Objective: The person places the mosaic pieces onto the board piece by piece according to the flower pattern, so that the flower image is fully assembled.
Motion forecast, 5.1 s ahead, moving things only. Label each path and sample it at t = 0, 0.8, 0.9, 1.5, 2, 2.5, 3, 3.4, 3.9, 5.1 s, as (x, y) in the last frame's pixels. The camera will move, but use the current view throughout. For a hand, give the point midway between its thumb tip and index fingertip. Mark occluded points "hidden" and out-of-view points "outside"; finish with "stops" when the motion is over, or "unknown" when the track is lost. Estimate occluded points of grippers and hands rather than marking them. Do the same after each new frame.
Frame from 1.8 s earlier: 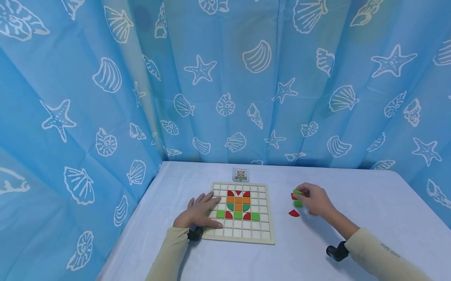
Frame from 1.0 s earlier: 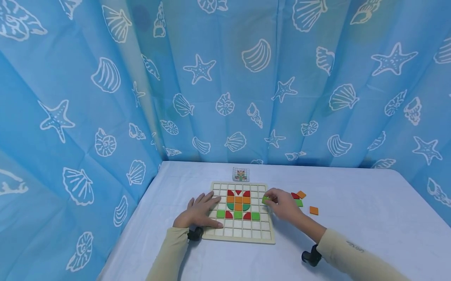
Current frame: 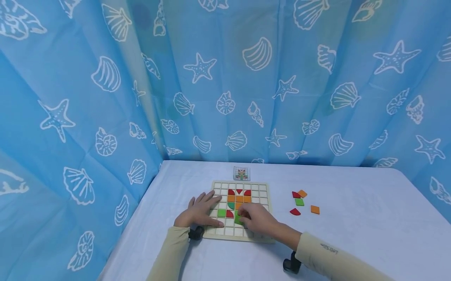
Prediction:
right hand: (240, 215) (239, 220) (239, 220) (239, 221) (240, 220) (247, 213) (269, 203) (289, 201) (311, 202) (315, 206)

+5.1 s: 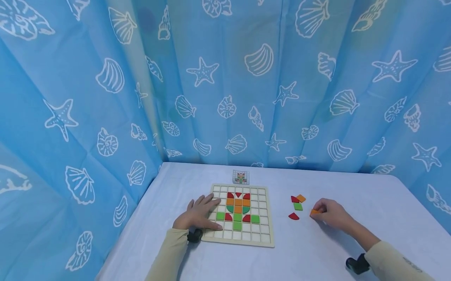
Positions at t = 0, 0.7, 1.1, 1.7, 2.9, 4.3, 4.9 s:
orange square mosaic tile: (315, 213) (299, 203) (274, 207) (246, 208) (228, 225) stops
right hand: (313, 211) (296, 202) (273, 204) (245, 205) (231, 219) (269, 205) (288, 207)

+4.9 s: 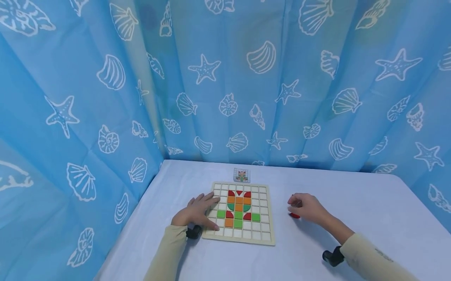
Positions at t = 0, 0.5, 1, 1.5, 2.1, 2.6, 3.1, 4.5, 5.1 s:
red quarter-circle mosaic tile: (295, 215) (292, 215) (294, 215) (288, 210) (278, 206) (258, 207) (236, 210) (220, 223) (221, 222)
right hand: (289, 206) (292, 213) (293, 214) (286, 210) (276, 204) (258, 205) (237, 210) (239, 211) (266, 202)

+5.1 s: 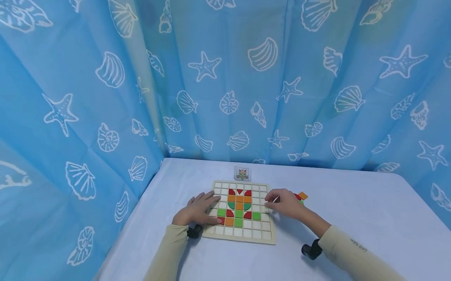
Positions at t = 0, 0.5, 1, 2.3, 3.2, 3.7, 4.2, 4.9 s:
orange square mosaic tile: (302, 196) hidden hidden (306, 196) (309, 194) (299, 186) (281, 190) (266, 201)
right hand: (267, 201) (280, 199) (290, 197) (304, 195) (308, 193) (297, 187) (280, 188) (265, 199)

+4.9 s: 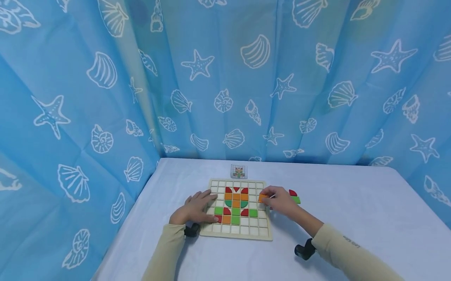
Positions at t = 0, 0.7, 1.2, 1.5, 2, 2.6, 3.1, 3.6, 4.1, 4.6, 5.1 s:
orange square mosaic tile: (263, 198) (250, 209) (245, 220) stops
right hand: (262, 196) (251, 206) (247, 215) (245, 217) (245, 218) (249, 214) (265, 207) (283, 199) (295, 189) (290, 188) (288, 188)

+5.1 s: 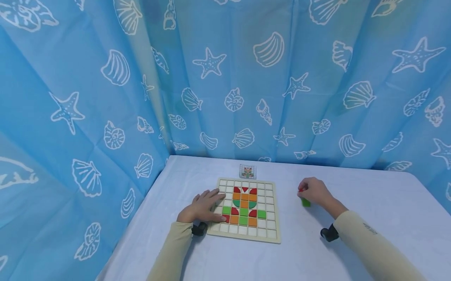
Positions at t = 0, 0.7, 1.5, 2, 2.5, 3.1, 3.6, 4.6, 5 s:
red quarter-circle mosaic tile: (301, 190) (290, 191) (273, 206) (265, 217) (262, 222) stops
right hand: (298, 190) (289, 188) (274, 202) (267, 212) (264, 217) (264, 218) (262, 214) (267, 200) (292, 189)

